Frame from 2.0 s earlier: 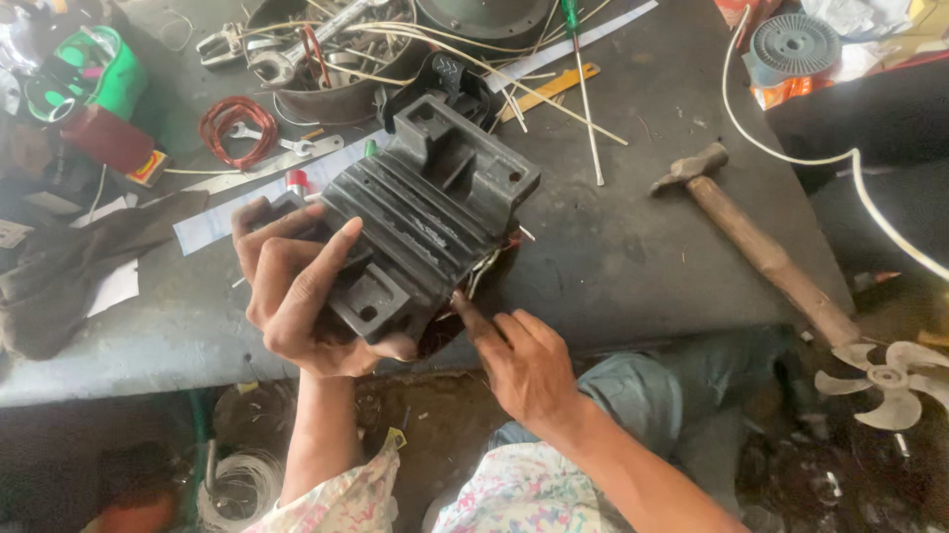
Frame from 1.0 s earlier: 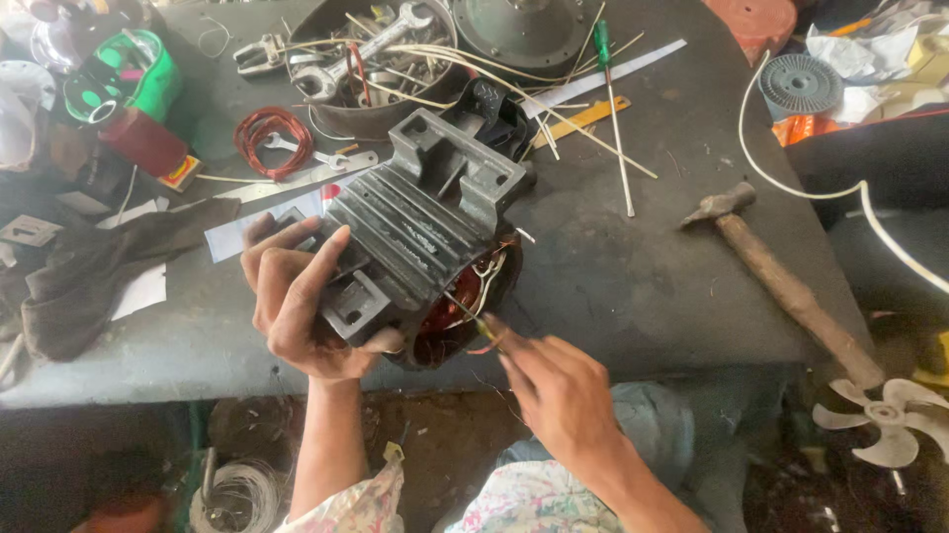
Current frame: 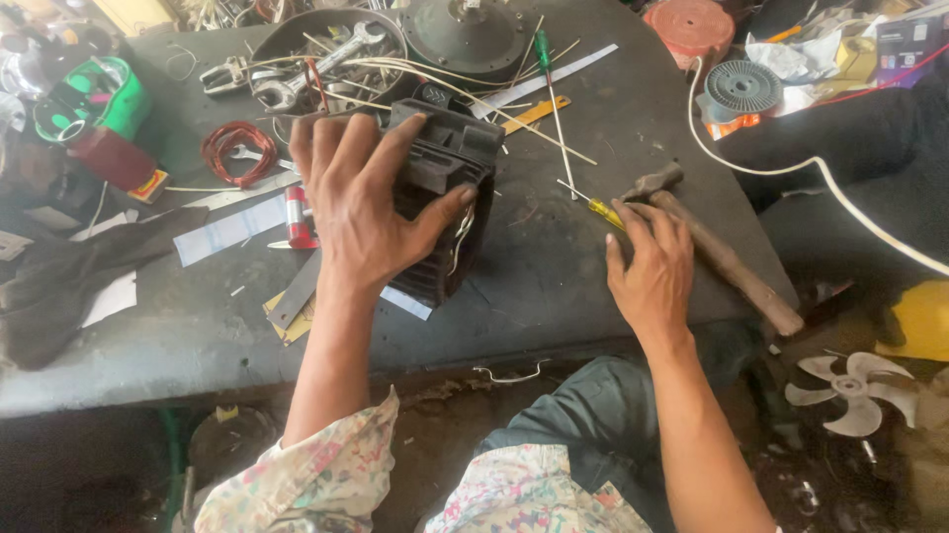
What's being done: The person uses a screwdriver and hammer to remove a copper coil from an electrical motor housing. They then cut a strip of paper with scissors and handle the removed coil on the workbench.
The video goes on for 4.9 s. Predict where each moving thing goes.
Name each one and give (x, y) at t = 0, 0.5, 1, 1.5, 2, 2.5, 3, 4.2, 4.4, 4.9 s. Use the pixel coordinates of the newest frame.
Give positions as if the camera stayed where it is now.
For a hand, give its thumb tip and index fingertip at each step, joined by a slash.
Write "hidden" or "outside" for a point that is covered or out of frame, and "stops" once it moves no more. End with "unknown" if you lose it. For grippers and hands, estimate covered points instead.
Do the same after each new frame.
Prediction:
black finned motor housing: (442, 200) (444, 196) (454, 187) (448, 154) stops
yellow-handled screwdriver: (596, 207) (595, 213) (593, 208) (590, 207) (589, 208) (584, 208) (595, 141) stops
copper wire coil: (240, 152) (240, 152) (240, 152) (249, 132) (230, 121) (209, 138) (671, 206) (657, 236) (644, 231) (623, 221)
left hand: (474, 188)/(415, 117) (528, 140)/(484, 91) (549, 126)/(523, 64) (269, 146)/(236, 105) (226, 134)/(206, 81) (189, 145)/(122, 77) (670, 209)/(687, 124) (628, 262)/(681, 222) (631, 260)/(678, 225) (639, 268)/(669, 236)
right hand: (610, 240)/(617, 203) (614, 239)/(620, 205) (612, 237)/(617, 205) (611, 239)/(615, 206) (611, 238)/(615, 207) (604, 221)/(606, 189) (642, 151)/(655, 121) (696, 282)/(701, 260) (691, 282)/(695, 264) (687, 290)/(697, 275)

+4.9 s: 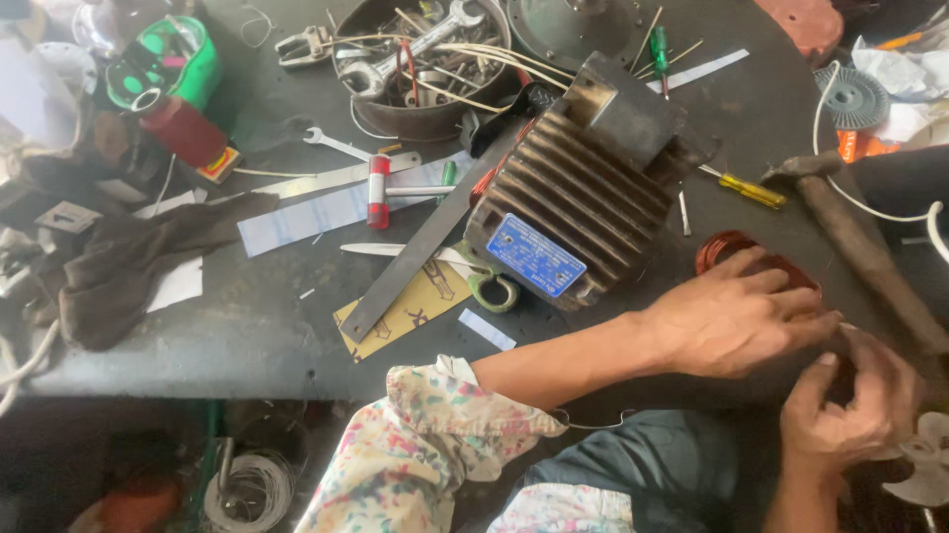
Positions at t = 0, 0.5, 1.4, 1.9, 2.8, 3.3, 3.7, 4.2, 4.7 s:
long white-blue paper strip: (341, 209) (341, 209) (341, 210) (357, 235) (363, 267) (374, 259) (376, 262) (371, 266) (370, 267)
small white paper strip: (486, 329) (486, 329) (482, 315) (496, 321) (310, 339) (313, 342) (317, 343) hidden hidden
left hand: (796, 347)/(843, 315) (311, 265)/(281, 223) (276, 254)/(248, 211) (307, 273)/(262, 210) (289, 362)/(266, 327) (288, 361)/(271, 326) (290, 361)/(274, 326) (295, 359)/(278, 325) (288, 362)/(276, 326)
right hand: (833, 366)/(845, 350) (745, 383)/(738, 362) (490, 338)/(474, 309) (495, 340)/(472, 300) (302, 338)/(295, 325) (304, 339)/(298, 327) (308, 340)/(302, 328) (374, 288)/(365, 269) (506, 306)/(475, 277)

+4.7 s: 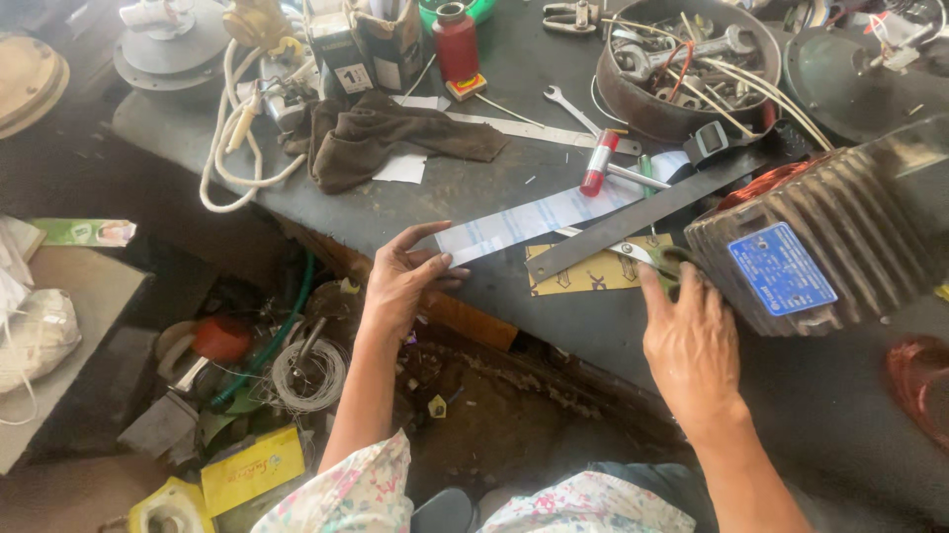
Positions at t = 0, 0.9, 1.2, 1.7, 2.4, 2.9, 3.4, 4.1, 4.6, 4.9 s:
green-handled scissors: (641, 255) (648, 262) (666, 283) (632, 270) (646, 345) (655, 401) (639, 397) (681, 384) (699, 438) (625, 411)
dark flat metal blade: (635, 219) (635, 219) (635, 219) (616, 245) (650, 255) stops
right hand: (665, 308)/(649, 269) (654, 286)/(648, 255) (644, 297)/(653, 284) (628, 282)/(637, 272) (668, 402)/(661, 324) (677, 412)/(657, 348) (596, 430)/(649, 348) (655, 421)/(677, 334) (707, 462)/(661, 379) (658, 440)/(601, 402)

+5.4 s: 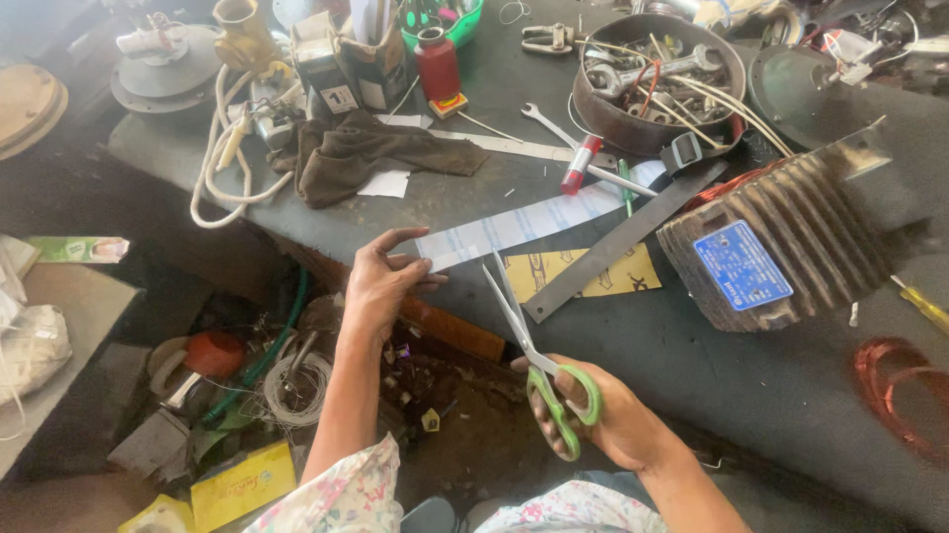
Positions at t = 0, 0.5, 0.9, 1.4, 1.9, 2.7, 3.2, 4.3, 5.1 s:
copper wire coil: (903, 395) (903, 395) (903, 395) (903, 395) (903, 395) (903, 395) (903, 395) (903, 395) outside
green-handled scissors: (538, 363) (516, 319) (515, 317) (517, 319) (511, 310) (647, 292) (646, 262) (628, 286) (628, 286)
long white-blue paper strip: (526, 224) (527, 221) (526, 221) (528, 221) (530, 220) (567, 221) (562, 226) (501, 219) (501, 219)
left hand: (429, 261)/(427, 230) (428, 261)/(427, 230) (429, 261)/(427, 229) (430, 262)/(427, 228) (430, 260)/(422, 221) (543, 235)/(542, 188) (562, 226)/(558, 187) (810, 450)/(874, 424) outside
right hand: (562, 366)/(518, 367) (513, 325)/(498, 326) (507, 325)/(498, 331) (503, 333)/(492, 325) (499, 323)/(490, 321) (644, 337)/(671, 266) (653, 314)/(655, 278) outside outside

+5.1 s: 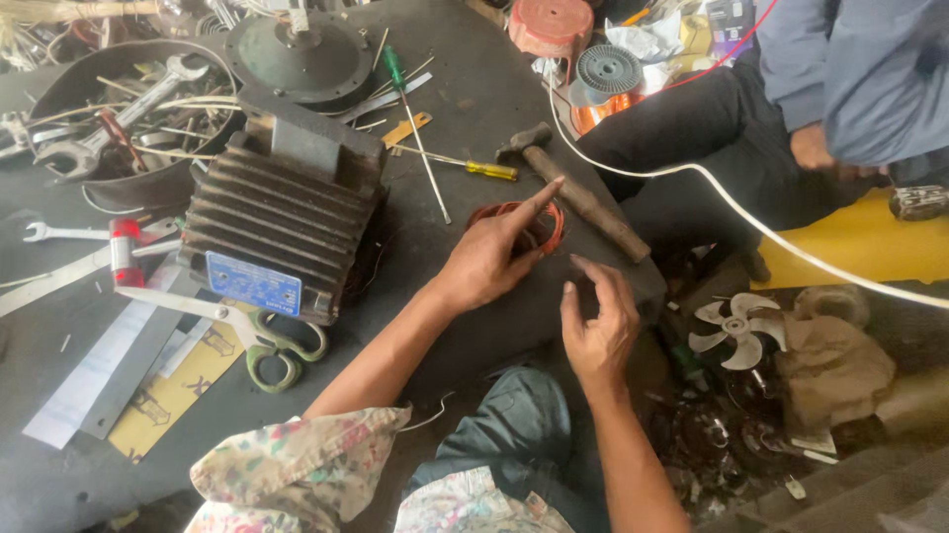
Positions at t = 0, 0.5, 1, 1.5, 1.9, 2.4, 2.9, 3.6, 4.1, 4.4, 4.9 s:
copper wire coil: (522, 228) (551, 208) (556, 204) (545, 202) (526, 204) (518, 197) (515, 202) (514, 199) (515, 205) stops
left hand: (535, 261)/(559, 173) (547, 253)/(559, 161) (553, 247)/(555, 152) (552, 244)/(540, 135) (550, 249)/(546, 150) (545, 238)/(539, 146) (534, 243)/(543, 150) (540, 242)/(539, 146) (547, 238)/(527, 143) (546, 249)/(538, 153) (544, 241)/(525, 147)
right hand: (570, 284)/(579, 258) (573, 229)/(586, 211) (563, 218)/(571, 195) (573, 225)/(579, 180) (563, 232)/(574, 179) (569, 230)/(579, 200) (545, 232)/(555, 195) (552, 222)/(559, 203) (556, 194)/(559, 181) (565, 212)/(562, 182) (553, 200)/(551, 172)

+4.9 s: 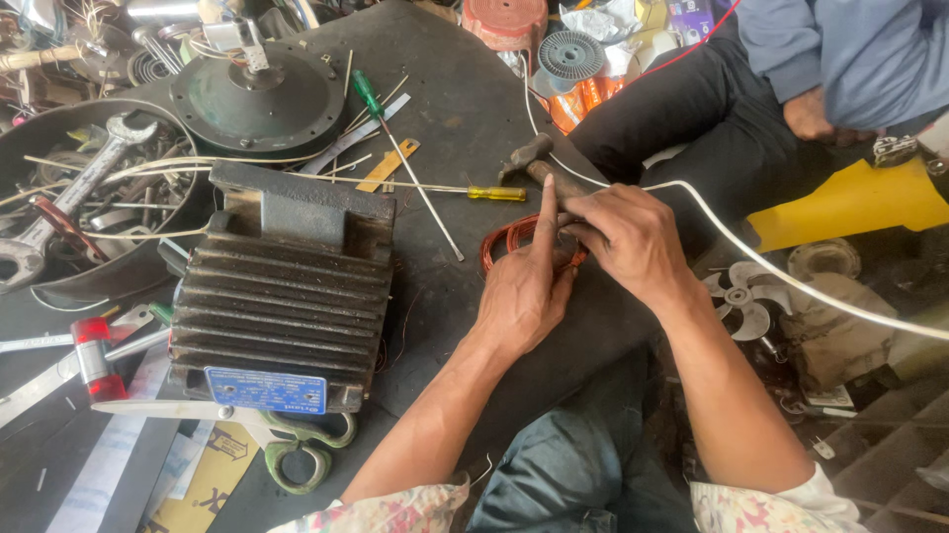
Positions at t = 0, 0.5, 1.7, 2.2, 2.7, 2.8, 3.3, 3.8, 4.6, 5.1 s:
copper wire coil: (532, 246) (535, 251) (540, 252) (541, 254) (545, 250) (545, 250) (547, 254) (560, 255) (558, 252) (565, 238)
left hand: (570, 271)/(536, 178) (577, 265)/(543, 189) (570, 262)/(561, 194) (575, 240)/(552, 182) (579, 289)/(575, 190) (576, 288)/(581, 202) (565, 283)/(587, 207) (562, 276)/(573, 202) (563, 273)/(559, 183) (573, 271)/(563, 185)
right hand: (573, 228)/(570, 201) (620, 217)/(614, 194) (605, 257)/(598, 239) (574, 293)/(581, 270) (598, 275)/(602, 264) (599, 274)/(603, 264) (597, 274)/(602, 263) (601, 276)/(603, 255) (576, 291)/(591, 246) (583, 273)/(591, 236)

